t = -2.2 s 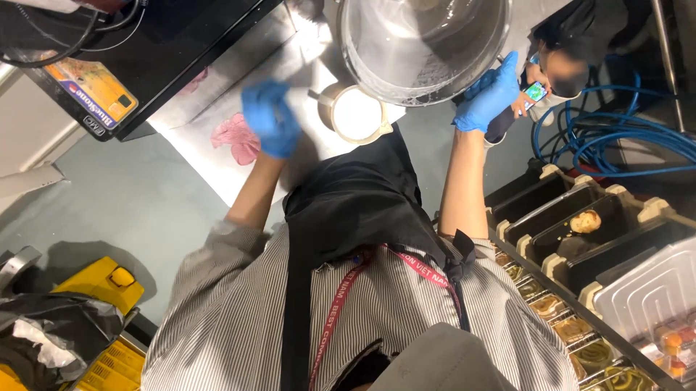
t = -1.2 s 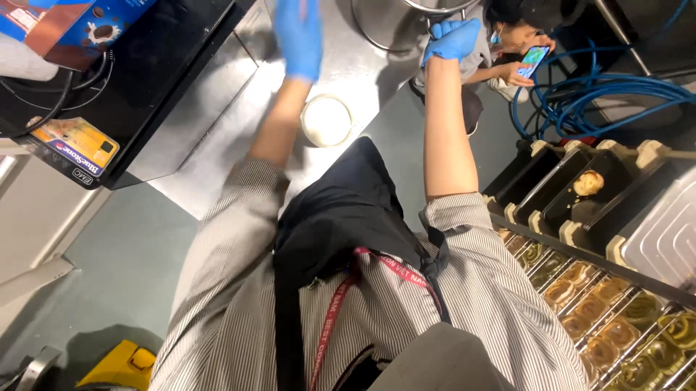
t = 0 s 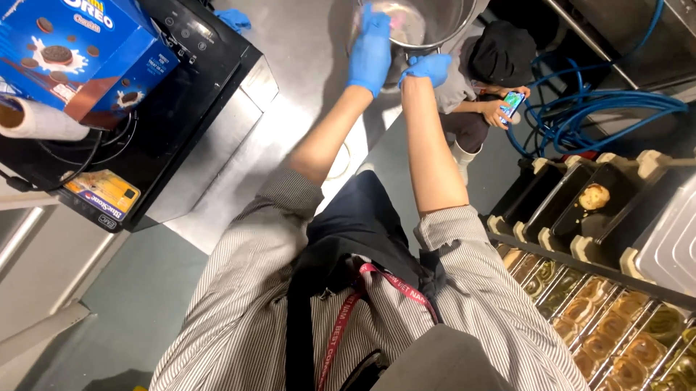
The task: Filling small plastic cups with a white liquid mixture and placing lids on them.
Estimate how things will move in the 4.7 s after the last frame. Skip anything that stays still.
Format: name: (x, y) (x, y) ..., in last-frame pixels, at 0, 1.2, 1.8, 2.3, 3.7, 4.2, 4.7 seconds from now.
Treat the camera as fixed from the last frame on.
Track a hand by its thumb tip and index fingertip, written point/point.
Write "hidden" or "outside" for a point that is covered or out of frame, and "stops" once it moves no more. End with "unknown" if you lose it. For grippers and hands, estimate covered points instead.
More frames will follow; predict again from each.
large steel stockpot: (413, 24) (405, 5) stops
pink cleaning cloth: (389, 21) (350, 121) (302, 60) (226, 226) (356, 91) stops
translucent plastic measuring jug: (337, 161) (339, 159) (302, 217) (249, 280) (301, 142) (301, 144) (318, 150)
left hand: (379, 22)/(381, 10) (341, 180)/(331, 132) (306, 239)/(267, 196) (262, 302)/(191, 278) (324, 152)/(269, 137) (329, 143)/(274, 166) (317, 239)/(293, 266)
right hand: (444, 51)/(430, 42) (347, 142)/(342, 114) (299, 79)/(290, 51) (239, 237)/(218, 227) (357, 163)/(346, 155) (339, 195)/(332, 188) (335, 201)/(336, 195)

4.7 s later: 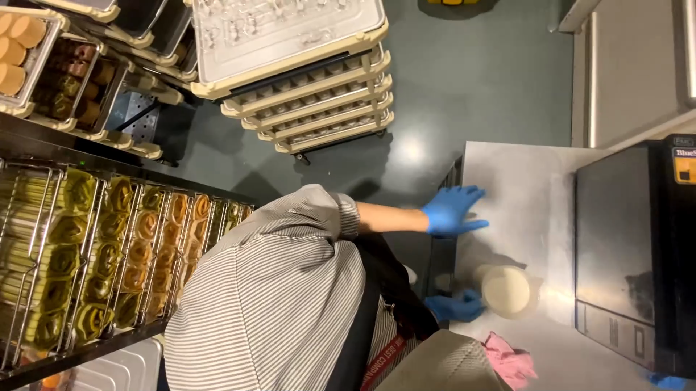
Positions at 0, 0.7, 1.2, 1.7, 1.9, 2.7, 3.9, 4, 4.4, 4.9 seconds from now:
pink cleaning cloth: (509, 361) (517, 368) (551, 272) (559, 259) (547, 247) hidden hidden hidden hidden hidden
translucent plastic measuring jug: (503, 290) (462, 375) outside (484, 347) (505, 311) (482, 6) outside outside outside outside
beige trolley with trays of cups: (291, 54) (291, 54) (291, 54) (291, 54) (291, 54) (271, 4) outside outside outside outside
left hand: (484, 226)/(483, 192) (515, 346)/(537, 358) (543, 275)/(553, 281) (546, 264)/(556, 261) (527, 233)/(541, 230) (310, 83)/(320, 75) (350, 57)/(354, 65) (310, 48)/(307, 65) (285, 30)/(269, 35) (308, 34)/(292, 39)
right hand: (455, 253)/(456, 258) outside outside outside/(488, 379) (518, 360)/(512, 347) (515, 4)/(505, 12) outside outside outside outside

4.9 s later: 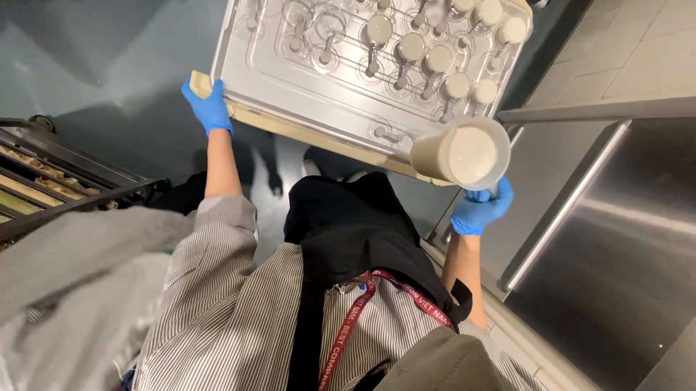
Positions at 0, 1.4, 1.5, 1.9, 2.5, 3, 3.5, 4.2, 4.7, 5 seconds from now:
translucent plastic measuring jug: (462, 154) (393, 64) (394, 65) (394, 64) (395, 64) (388, 66) (377, 70) (370, 72) stops
beige trolley with trays of cups: (370, 71) (343, 52) stops
left hand: (218, 82)/(191, 77) (232, 130)/(205, 127) (232, 130)/(205, 127) (231, 130)/(205, 127) (229, 131)/(204, 128) (229, 129)/(203, 125) (311, 63)/(318, 27) (325, 62)/(326, 18) (315, 55)/(309, 2) (291, 61)/(267, 18)
right hand: (503, 180)/(490, 182) (423, 79)/(421, 101) (423, 79)/(421, 100) (422, 76)/(420, 97) (425, 77)/(424, 97) (423, 85)/(425, 102) (410, 85)/(414, 104) (401, 82)/(402, 103) stops

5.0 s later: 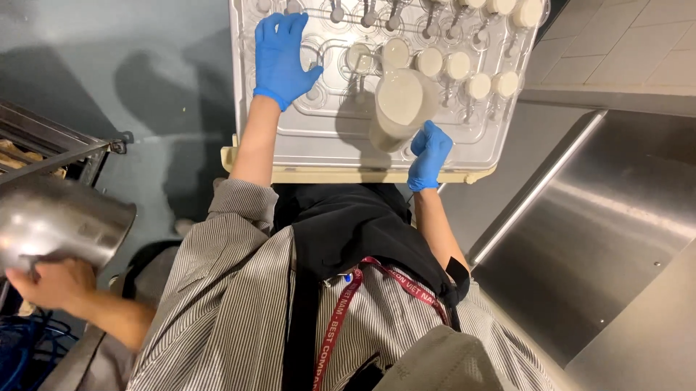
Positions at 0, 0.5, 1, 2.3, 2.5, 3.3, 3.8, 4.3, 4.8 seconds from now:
translucent plastic measuring jug: (402, 106) (404, 105) (404, 105) (384, 97) (377, 98) (370, 102) (369, 102) (368, 102) (365, 97)
left hand: (320, 68)/(305, 15) (331, 72)/(313, 23) (326, 73)/(306, 21) (335, 71)/(318, 27) (335, 71)/(316, 27) (336, 73)/(316, 26) (295, 70)/(269, 23) (279, 87)/(224, 41) (288, 81)/(255, 36)
right hand: (429, 124)/(422, 144) (431, 123)/(423, 143) (430, 121)/(421, 141) (418, 122)/(419, 142) (408, 119)/(411, 140) (398, 116)/(396, 136) (397, 113)/(395, 134) (397, 112)/(396, 134) (397, 119)/(399, 138)

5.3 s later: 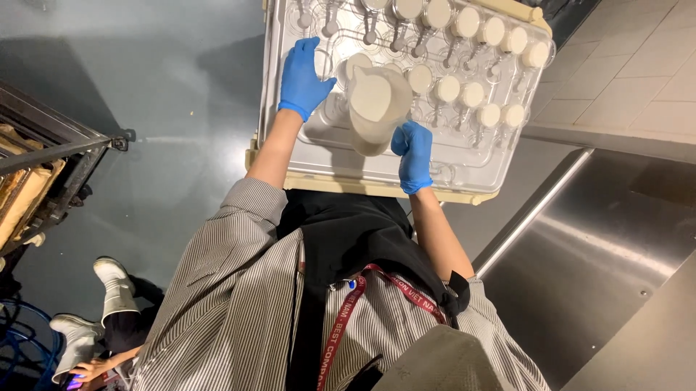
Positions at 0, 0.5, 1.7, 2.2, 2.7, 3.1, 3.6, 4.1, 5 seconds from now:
translucent plastic measuring jug: (377, 106) (360, 106) (361, 108) (375, 106) (496, 174) (545, 213) (544, 215) (532, 210) (522, 211)
left hand: (335, 80)/(317, 39) (333, 77)/(318, 39) (334, 78)/(318, 39) (318, 80)/(292, 37) (408, 165)/(409, 145) (437, 189)/(454, 160) (461, 183)/(475, 161) (467, 173)/(481, 154) (465, 174)/(479, 153)
right hand: (408, 125)/(404, 145) (388, 119)/(384, 136) (387, 119)/(383, 135) (410, 132)/(407, 149) (526, 204)/(516, 217) (563, 241)/(555, 253) (565, 236)/(555, 246) (556, 222)/(546, 236) (543, 217)/(531, 230)

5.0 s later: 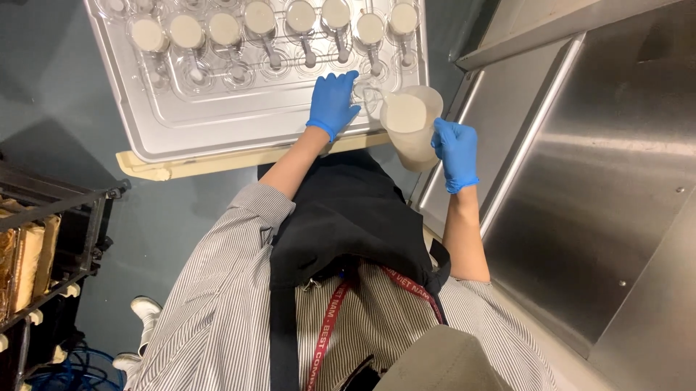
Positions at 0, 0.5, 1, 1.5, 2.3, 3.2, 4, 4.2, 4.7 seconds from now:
translucent plastic measuring jug: (412, 123) (412, 124) (410, 126) (410, 125) (410, 117) (363, 260) (314, 352) (313, 356) hidden
beige trolley with trays of cups: (264, 60) (264, 60) (264, 60) (264, 60) (264, 60) (264, 60) (281, 20) (268, 37) (259, 37)
left hand: (358, 107)/(356, 75) (362, 114)/(355, 74) (363, 114)/(353, 76) (362, 115)/(351, 76) (349, 114)/(332, 70) (325, 169)/(338, 152) (311, 163)/(332, 147) (310, 156)/(330, 142) (307, 149)/(325, 138)
right hand: (439, 121)/(434, 143) (438, 121)/(433, 143) (435, 120)/(431, 144) (436, 119)/(430, 142) (443, 128)/(440, 147) (351, 288)/(358, 292) (297, 384)/(299, 374) outside (463, 163)/(462, 157)

